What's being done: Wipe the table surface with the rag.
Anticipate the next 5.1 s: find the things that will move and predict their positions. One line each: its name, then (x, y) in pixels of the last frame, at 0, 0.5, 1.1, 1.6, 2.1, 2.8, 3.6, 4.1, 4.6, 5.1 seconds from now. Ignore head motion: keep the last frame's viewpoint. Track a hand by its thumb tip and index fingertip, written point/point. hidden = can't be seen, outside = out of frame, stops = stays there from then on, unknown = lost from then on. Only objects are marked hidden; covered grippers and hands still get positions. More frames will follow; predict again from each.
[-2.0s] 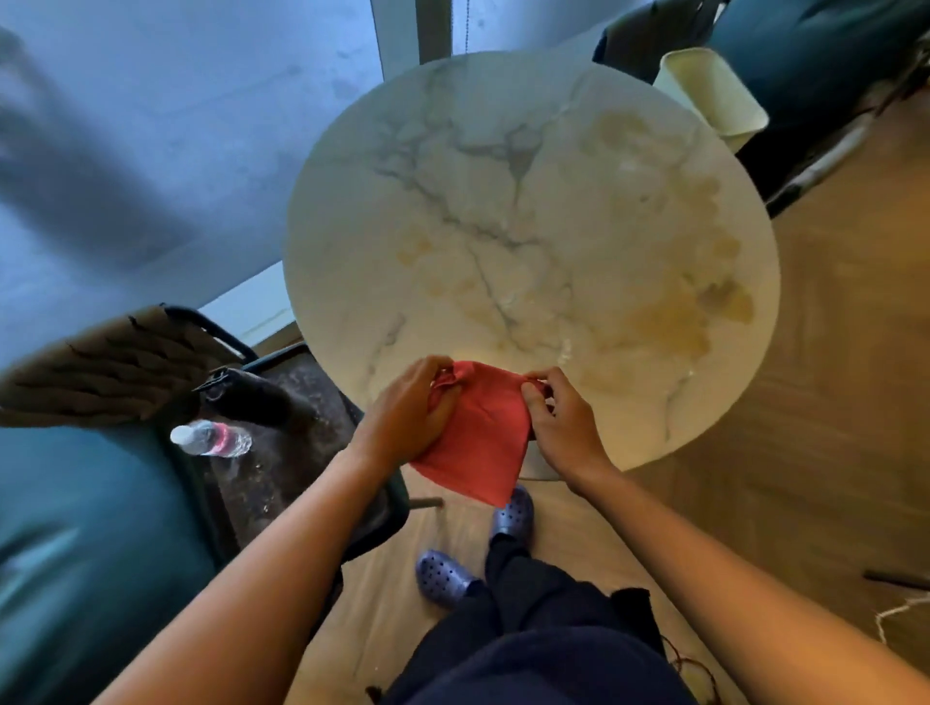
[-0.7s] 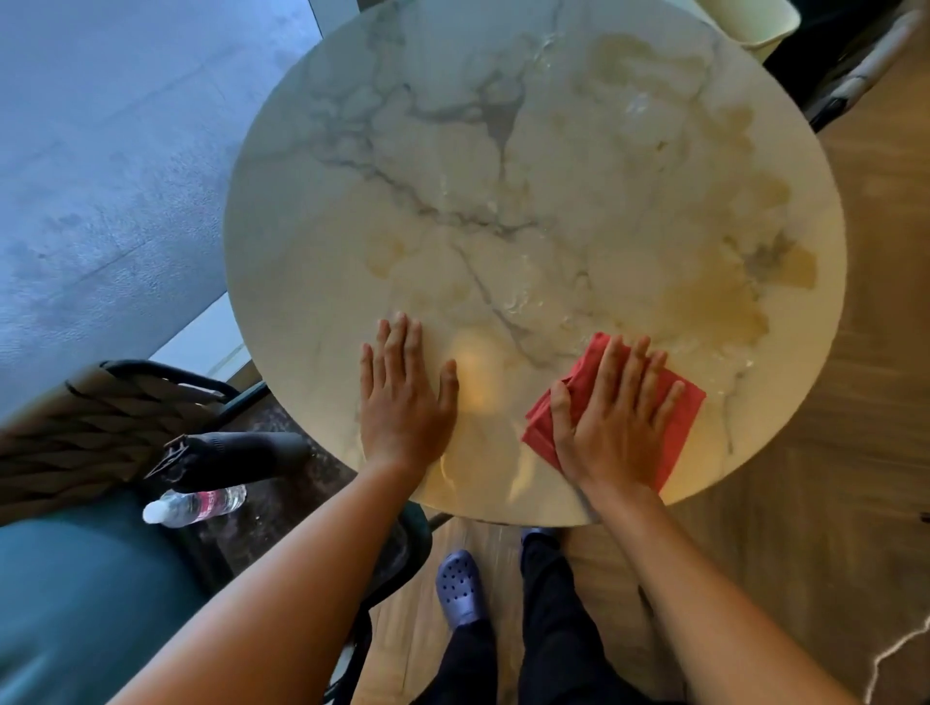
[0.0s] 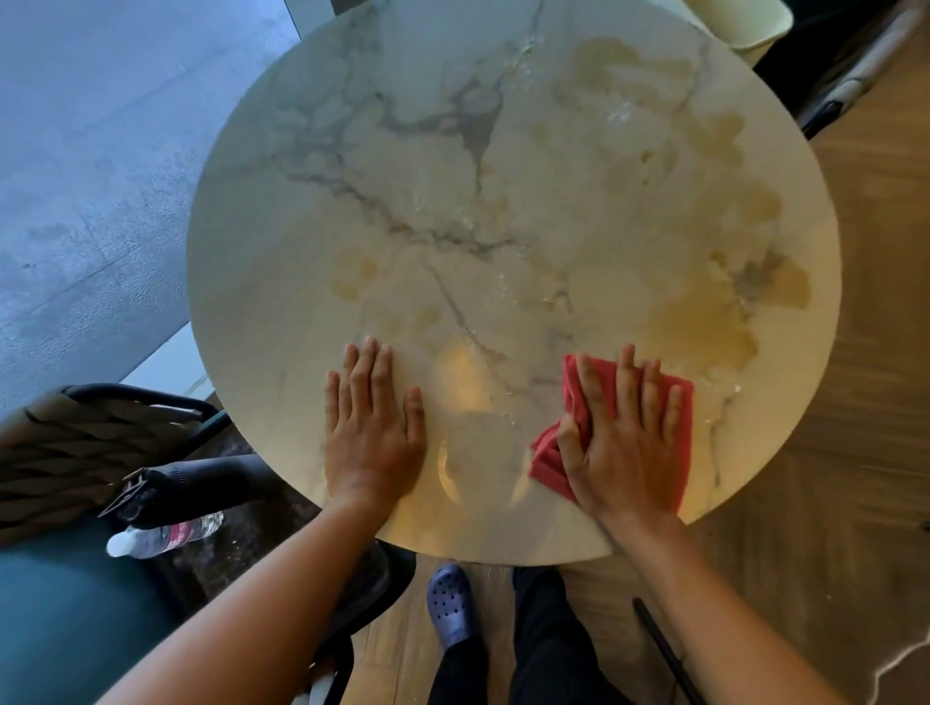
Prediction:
red rag: (616, 432) (499, 387) (512, 292) (620, 346) (498, 330) (452, 275) (494, 316) (417, 331) (376, 338) (376, 351)
left hand: (410, 388)/(377, 346) (410, 389)/(376, 346) (408, 387)/(375, 344) (409, 385)/(375, 344) (408, 387)/(376, 345) (405, 387)/(375, 345) (323, 330)/(281, 293) (301, 328)/(284, 294) (286, 326)/(271, 290) (420, 312)/(381, 278)
right hand: (575, 413)/(594, 358) (451, 392)/(458, 327) (465, 292)/(480, 240) (577, 342)/(589, 283) (455, 343)/(445, 284) (411, 286)/(405, 235) (454, 321)/(453, 263) (396, 360)/(352, 316) (328, 350)/(316, 295) (452, 260)/(457, 215)

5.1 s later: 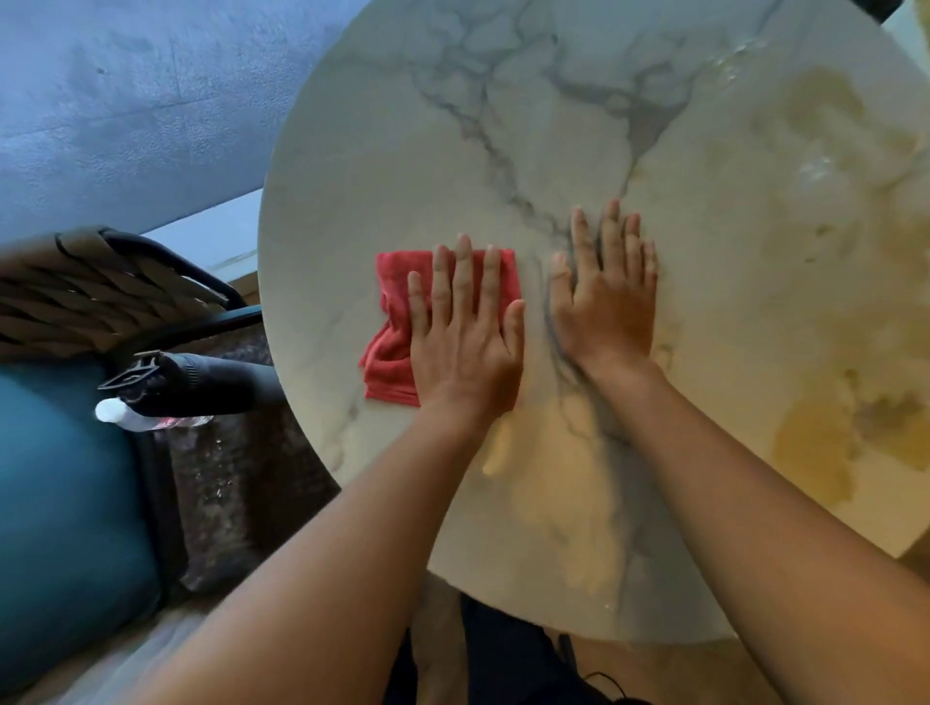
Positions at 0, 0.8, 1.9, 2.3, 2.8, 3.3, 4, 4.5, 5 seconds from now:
red rag: (443, 327) (465, 306) (554, 258) (558, 250) (638, 196) (595, 166) (592, 222) (536, 315) (617, 296)
left hand: (507, 306)/(480, 251) (539, 311)/(535, 256) (603, 276)/(613, 220) (409, 237)/(391, 185) stops
right hand: (563, 262)/(588, 213) (568, 262)/(613, 208) (645, 249)/(680, 215) (498, 202)/(568, 166) (586, 158)/(633, 120) (543, 152)/(545, 95) (540, 229)/(521, 173) (487, 301)/(489, 241) (572, 271)/(591, 221)

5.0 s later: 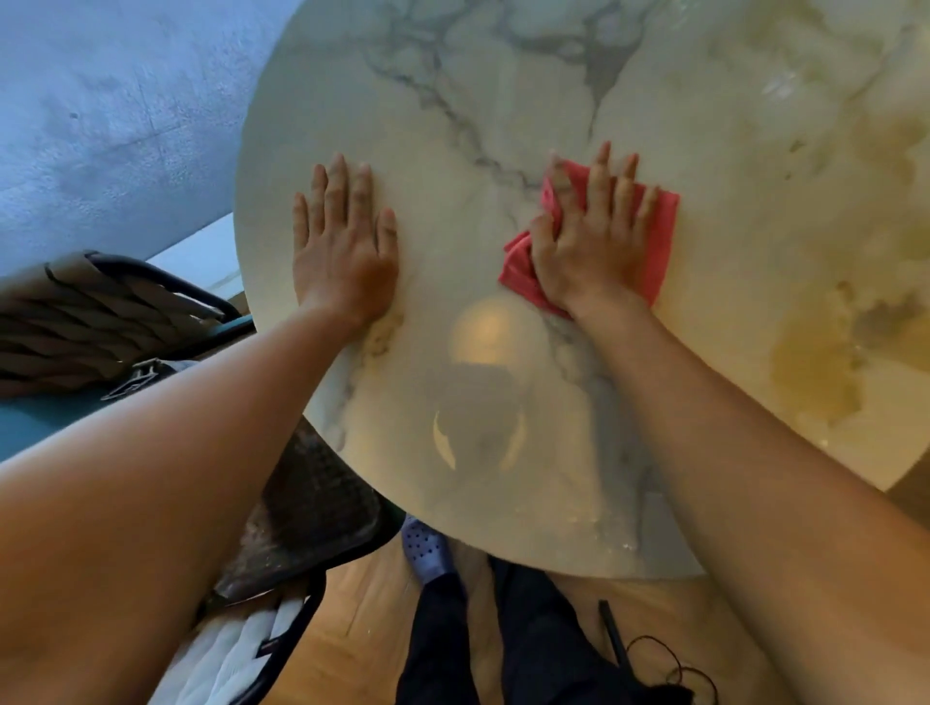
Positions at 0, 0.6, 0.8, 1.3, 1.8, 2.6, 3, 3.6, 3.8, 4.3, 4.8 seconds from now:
red rag: (596, 241) (592, 387) (519, 433) (607, 496) (628, 499) (694, 465) (679, 518) (745, 407) (802, 466) (770, 399) (859, 275)
left hand: (384, 212)/(355, 164) (478, 284)/(479, 233) (477, 283)/(480, 234) (482, 282)/(480, 231) (484, 284)/(481, 230) (481, 279)/(480, 229) (657, 294)/(665, 239) (677, 301)/(685, 247) (681, 297)/(689, 245) (675, 299)/(685, 244) (674, 298)/(680, 243)
right hand: (546, 221)/(559, 171) (547, 363)/(551, 298) (472, 409)/(488, 339) (560, 451)/(595, 388) (585, 447)/(624, 390) (648, 422)/(686, 364) (654, 467)/(697, 418) (723, 361)/(770, 313) (800, 419)/(851, 384) (733, 359)/(781, 302) (850, 217)/(880, 187)

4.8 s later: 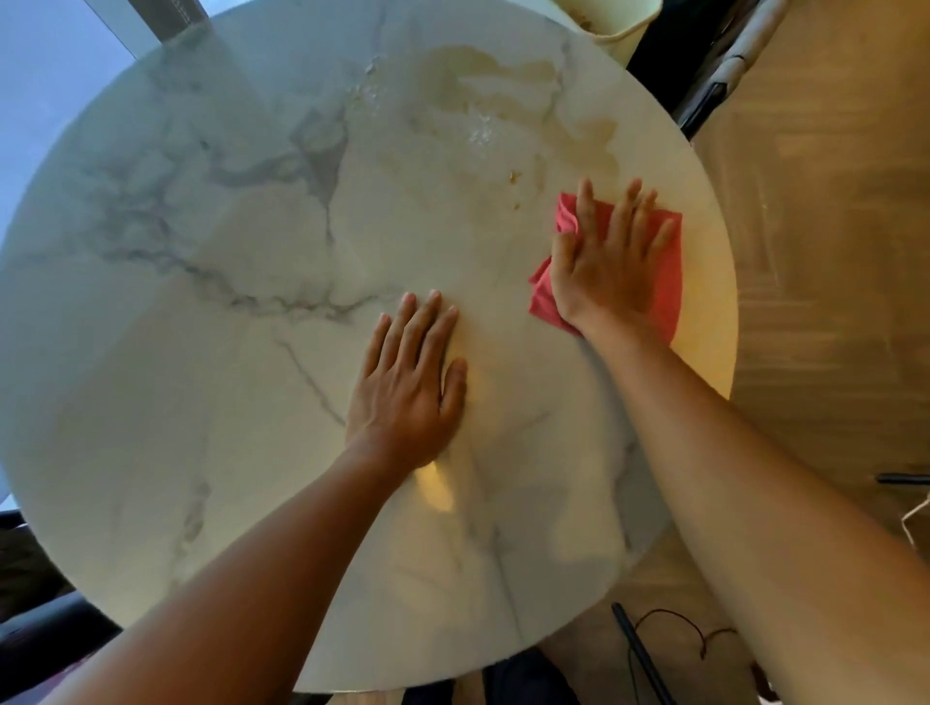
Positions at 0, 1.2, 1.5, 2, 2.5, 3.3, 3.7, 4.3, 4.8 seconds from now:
red rag: (610, 267) (567, 291) (600, 385) (535, 306) (618, 204) (514, 196) (584, 238) (479, 271) (525, 264)
left hand: (455, 358)/(442, 305) (455, 358)/(441, 306) (455, 360)/(442, 305) (456, 360)/(441, 303) (438, 302)/(409, 261) (418, 276)/(365, 242) (419, 276)/(366, 243) (391, 253)/(359, 228) (566, 239)/(525, 192)
right hand: (571, 228)/(593, 187) (517, 257)/(527, 209) (551, 383)/(533, 317) (477, 307)/(469, 245) (590, 165)/(580, 125) (459, 188)/(446, 146) (537, 240)/(509, 184) (470, 277)/(436, 217) (636, 177)/(652, 125)

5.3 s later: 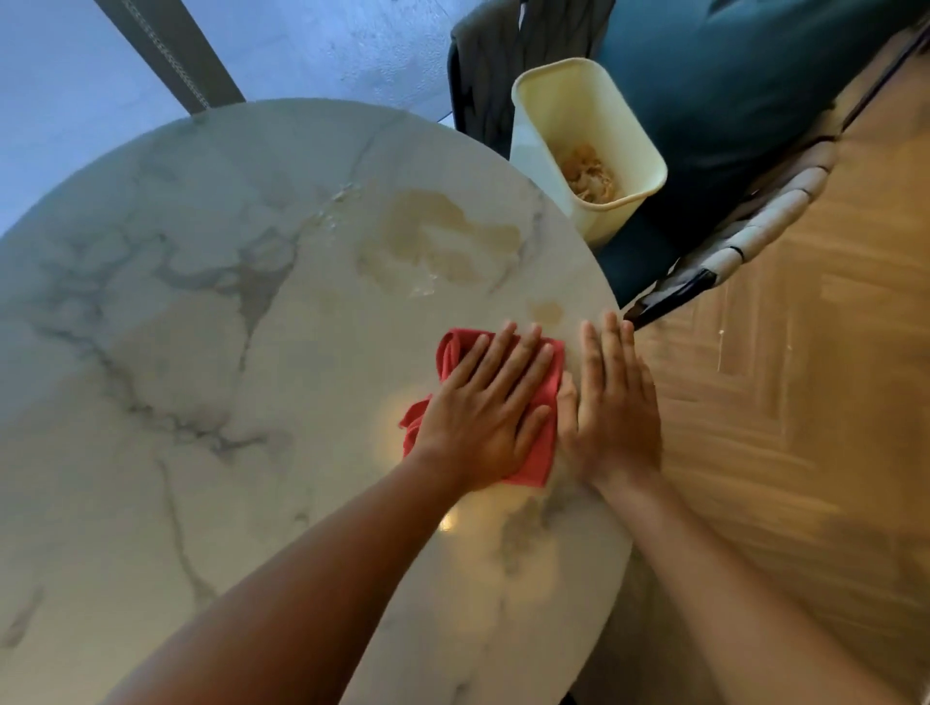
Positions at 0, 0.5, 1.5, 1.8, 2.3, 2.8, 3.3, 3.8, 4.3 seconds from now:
red rag: (487, 407) (455, 270) (449, 285) (472, 348) (477, 326) (445, 333) (369, 190) (401, 201) (365, 247)
left hand: (539, 403)/(533, 341) (499, 257)/(488, 208) (484, 268)/(460, 222) (449, 323)/(422, 271) (314, 336)/(267, 303) (314, 333)/(268, 300) (313, 333)/(269, 299) (315, 334)/(267, 302) (300, 338)/(261, 302)
right hand: (573, 376)/(596, 324) (577, 374)/(596, 324) (566, 374)/(590, 321) (568, 373)/(587, 324) (402, 297)/(474, 247) (386, 347)/(414, 268) (314, 173)/(330, 142) (353, 200)/(341, 170) (339, 266)/(300, 259)

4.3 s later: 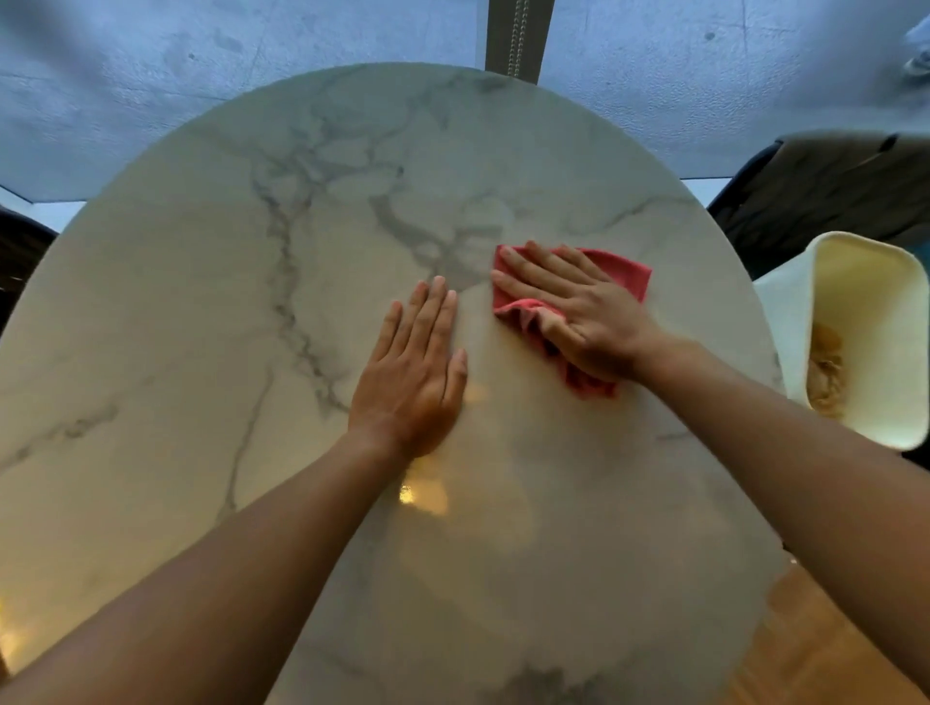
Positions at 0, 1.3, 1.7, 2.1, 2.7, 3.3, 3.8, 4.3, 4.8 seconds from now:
red rag: (573, 310) (366, 374) (400, 476) (390, 624) outside (124, 542) (99, 598) outside outside
left hand: (456, 352)/(444, 292) (214, 426)/(199, 376) (210, 426)/(198, 372) (206, 504)/(226, 454) (137, 552)/(151, 500) outside/(33, 490) (8, 598)/outside outside outside
right hand: (537, 311)/(503, 275) (292, 371)/(319, 313) (345, 478)/(354, 404) (351, 628)/(339, 553) (303, 679)/(376, 614) (36, 579)/(70, 494) (57, 690)/(80, 585) outside outside

